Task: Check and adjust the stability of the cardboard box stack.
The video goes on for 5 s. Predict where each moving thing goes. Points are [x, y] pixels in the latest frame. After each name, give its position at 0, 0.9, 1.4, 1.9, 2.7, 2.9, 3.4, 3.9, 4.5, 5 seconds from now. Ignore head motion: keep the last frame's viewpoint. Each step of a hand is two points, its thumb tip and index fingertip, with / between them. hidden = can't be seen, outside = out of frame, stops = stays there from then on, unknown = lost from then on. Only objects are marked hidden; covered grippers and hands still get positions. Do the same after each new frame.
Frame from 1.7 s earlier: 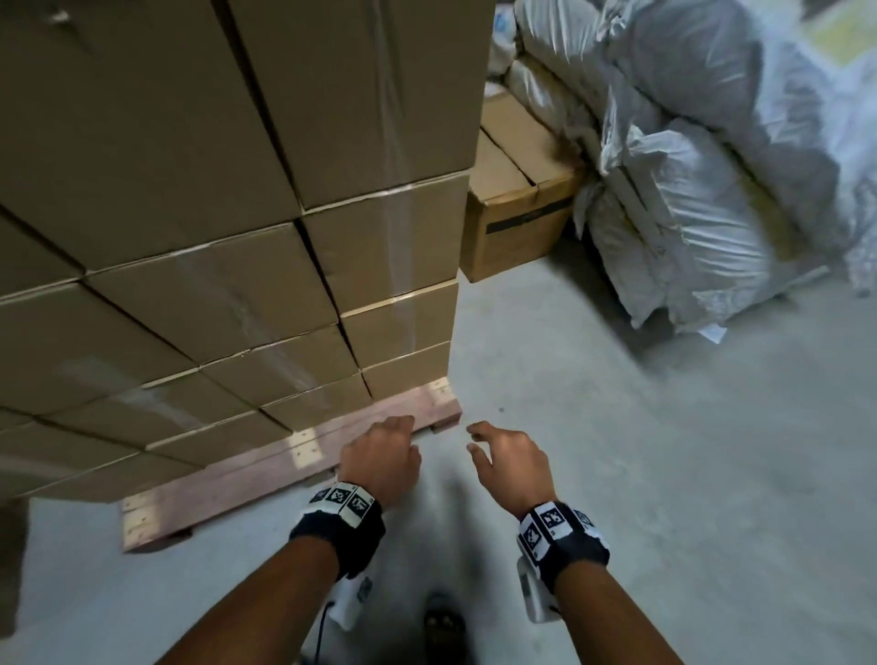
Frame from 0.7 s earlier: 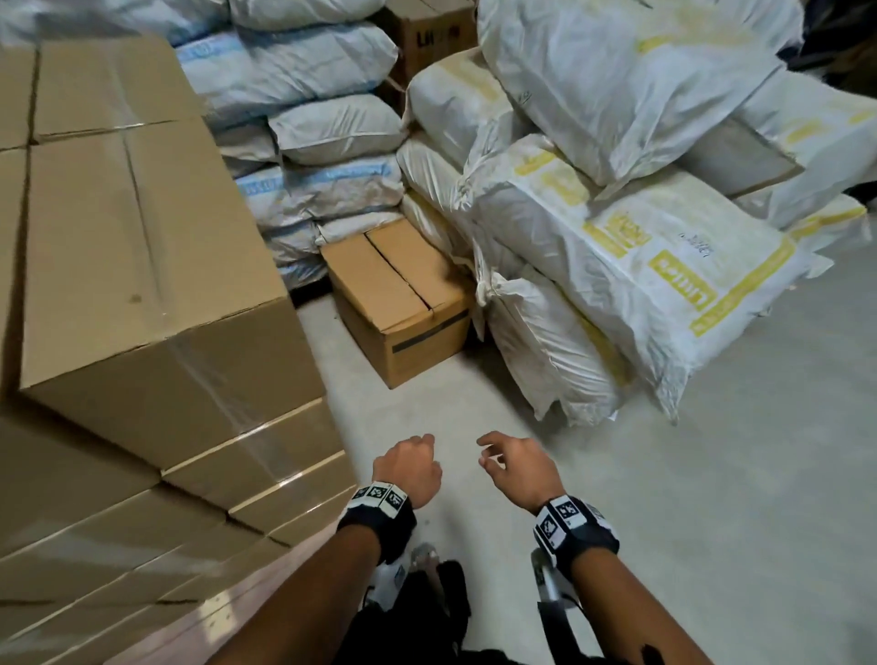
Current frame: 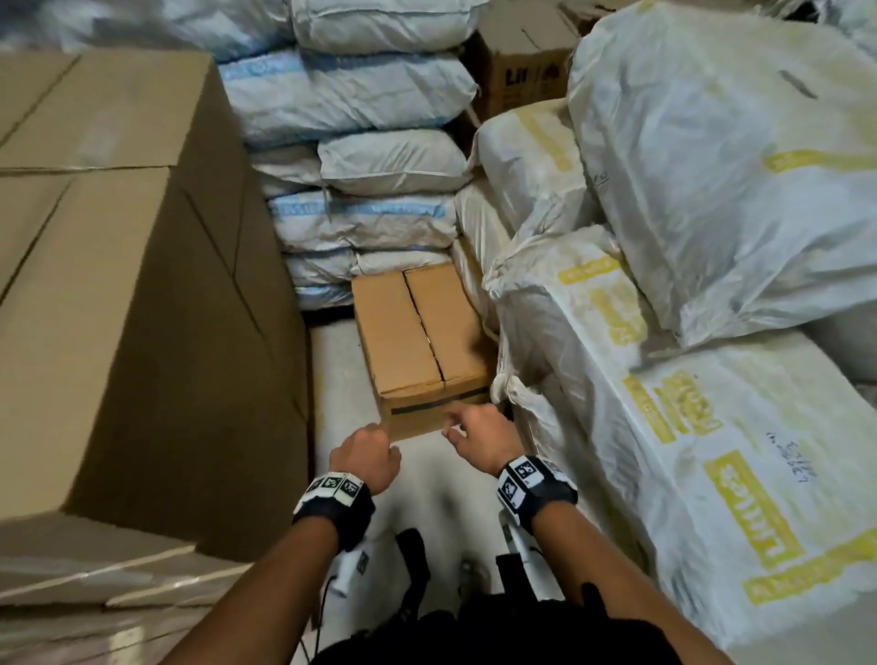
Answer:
left hand: [395, 446]/[389, 433] [323, 343]/[314, 339] [294, 307]/[269, 274] [265, 274]/[244, 251] [271, 275]/[245, 256] [274, 276]/[249, 260] [296, 305]/[272, 294] [290, 328]/[264, 338] [262, 365]/[225, 398] [244, 402]/[228, 396]
right hand: [446, 428]/[442, 416] [361, 305]/[350, 302] [297, 250]/[286, 241] [255, 204]/[242, 184] [259, 210]/[240, 183] [265, 213]/[250, 189] [270, 254]/[255, 238] [269, 296]/[255, 304] [257, 289]/[246, 299] [246, 287]/[236, 282]

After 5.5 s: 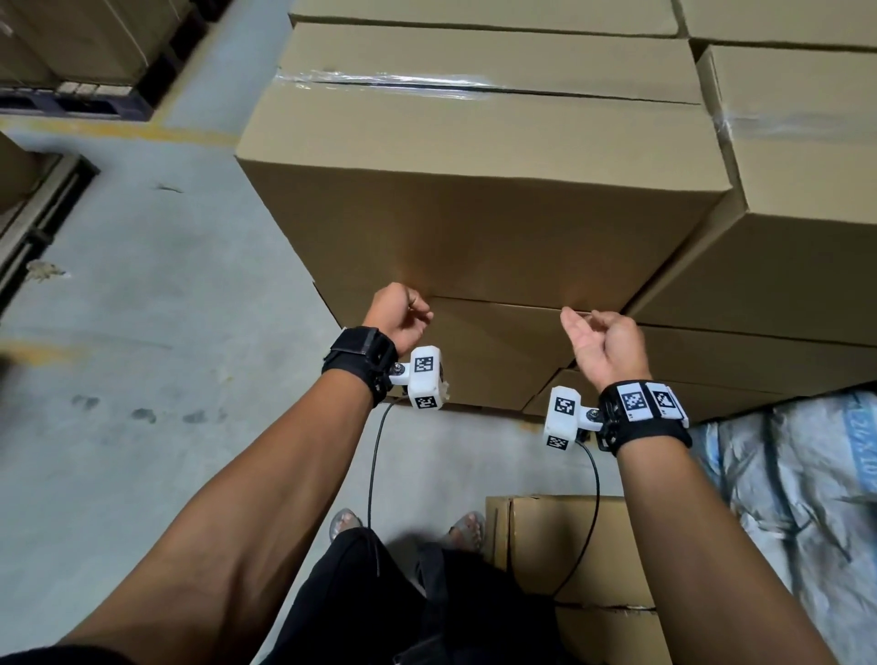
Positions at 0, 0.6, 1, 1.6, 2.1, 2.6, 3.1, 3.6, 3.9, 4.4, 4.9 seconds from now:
left hand: [416, 318]/[413, 305] [400, 304]/[413, 294] [381, 304]/[387, 293] [413, 374]/[420, 354] [438, 372]/[441, 350] [445, 374]/[449, 354] [541, 386]/[545, 365] [509, 391]/[517, 371] [506, 382]/[512, 366] [506, 383]/[516, 366] [496, 370]/[504, 353]
right hand: [588, 323]/[590, 315] [586, 317]/[588, 310] [578, 328]/[576, 316] [554, 385]/[558, 377] [553, 380]/[554, 372] [556, 389]/[564, 377] [607, 379]/[604, 371] [582, 389]/[581, 391] [601, 380]/[595, 382] [595, 383]/[589, 379] [581, 371]/[572, 368]

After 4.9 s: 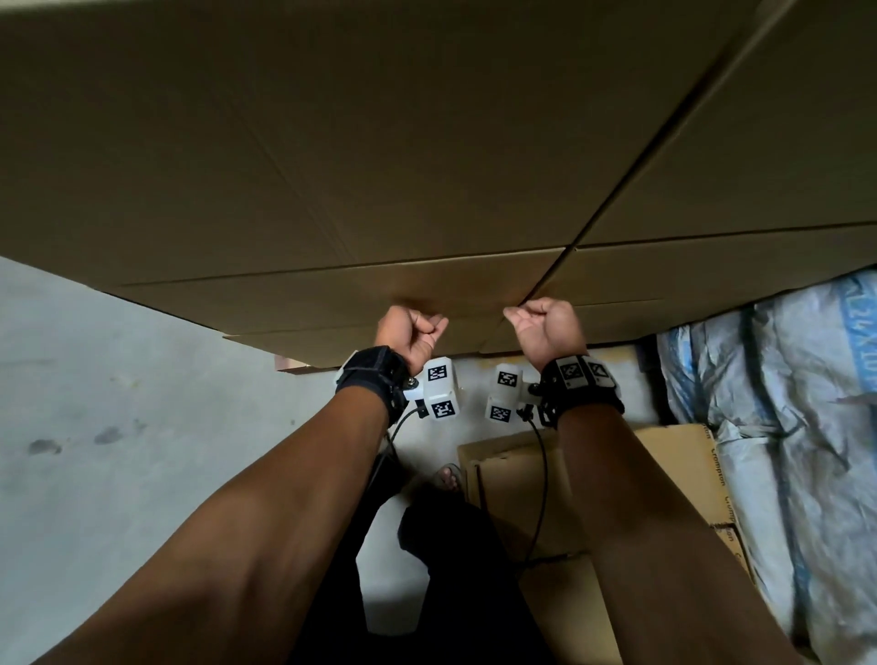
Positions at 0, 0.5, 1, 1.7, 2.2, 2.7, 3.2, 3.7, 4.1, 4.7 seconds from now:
long taped brown cardboard box: [343, 123] [343, 123] [343, 123] [343, 123] [343, 123] [416, 71] [379, 94] [341, 77] [315, 58] [291, 58]
left hand: [421, 342]/[428, 317] [364, 349]/[373, 312] [172, 334]/[186, 316] [44, 312]/[80, 264] [46, 215]/[72, 167] [77, 142]/[109, 83] [91, 134]/[122, 79] [81, 143]/[105, 64] [76, 124]/[99, 62] [103, 161]/[136, 89]
right hand: [532, 318]/[522, 314] [510, 330]/[508, 308] [352, 322]/[348, 295] [67, 301]/[130, 282] [92, 302]/[170, 290] [106, 270]/[155, 284] [88, 264]/[128, 283] [80, 280]/[123, 291] [88, 284]/[128, 293] [90, 284]/[140, 301]

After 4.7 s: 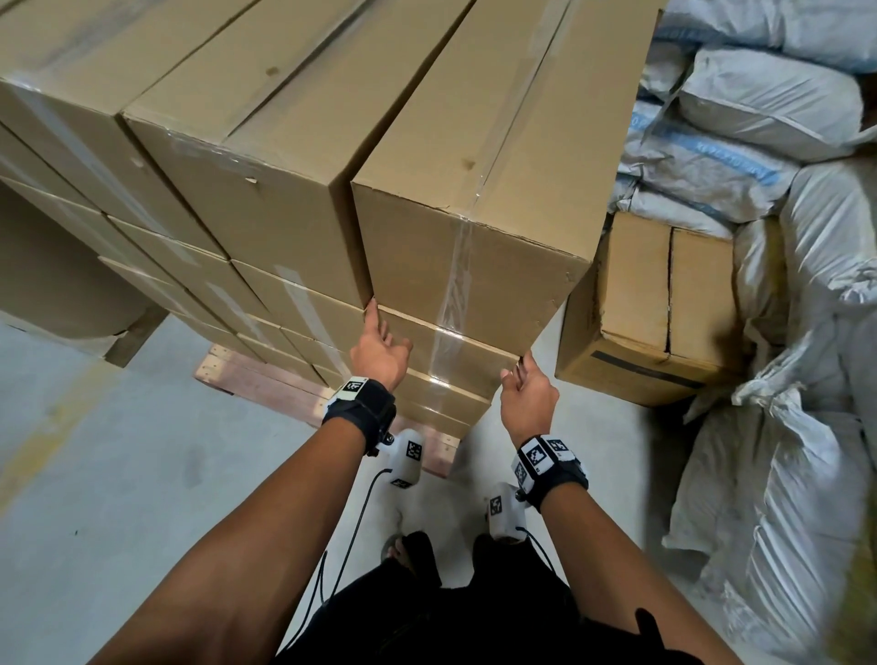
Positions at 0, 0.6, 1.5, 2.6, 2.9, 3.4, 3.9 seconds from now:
long taped brown cardboard box: [504, 167] [500, 179] [499, 178] [530, 160] stops
left hand: [408, 346]/[373, 302] [394, 347]/[372, 310] [384, 348]/[367, 308] [339, 351]/[342, 328] [301, 334]/[309, 311] [321, 346]/[341, 325] [284, 293]/[306, 277]
right hand: [507, 370]/[527, 349] [505, 377]/[510, 374] [497, 385]/[525, 354] [393, 363]/[396, 356] [369, 323]/[376, 326] [369, 334]/[369, 322] [309, 281]/[309, 274]

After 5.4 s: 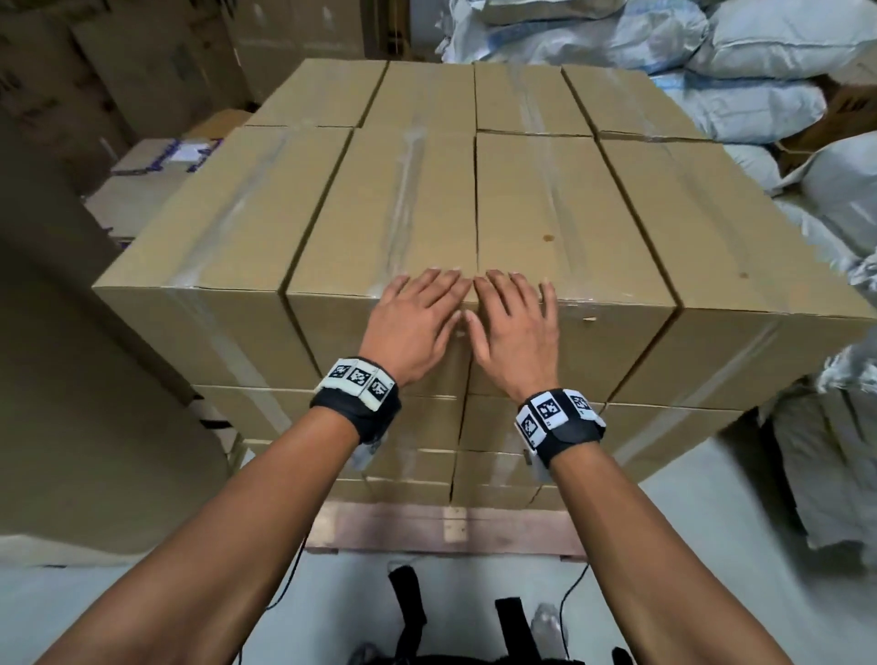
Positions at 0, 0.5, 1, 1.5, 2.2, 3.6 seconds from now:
left hand: [457, 313]/[462, 277] [454, 315]/[467, 278] [311, 292]/[321, 260] [278, 293]/[293, 255] [197, 247]/[225, 249] [211, 316]/[227, 313]
right hand: [472, 309]/[486, 280] [478, 304]/[488, 279] [335, 294]/[349, 263] [300, 280]/[311, 264] [231, 255]/[252, 260] [144, 276]/[183, 288]

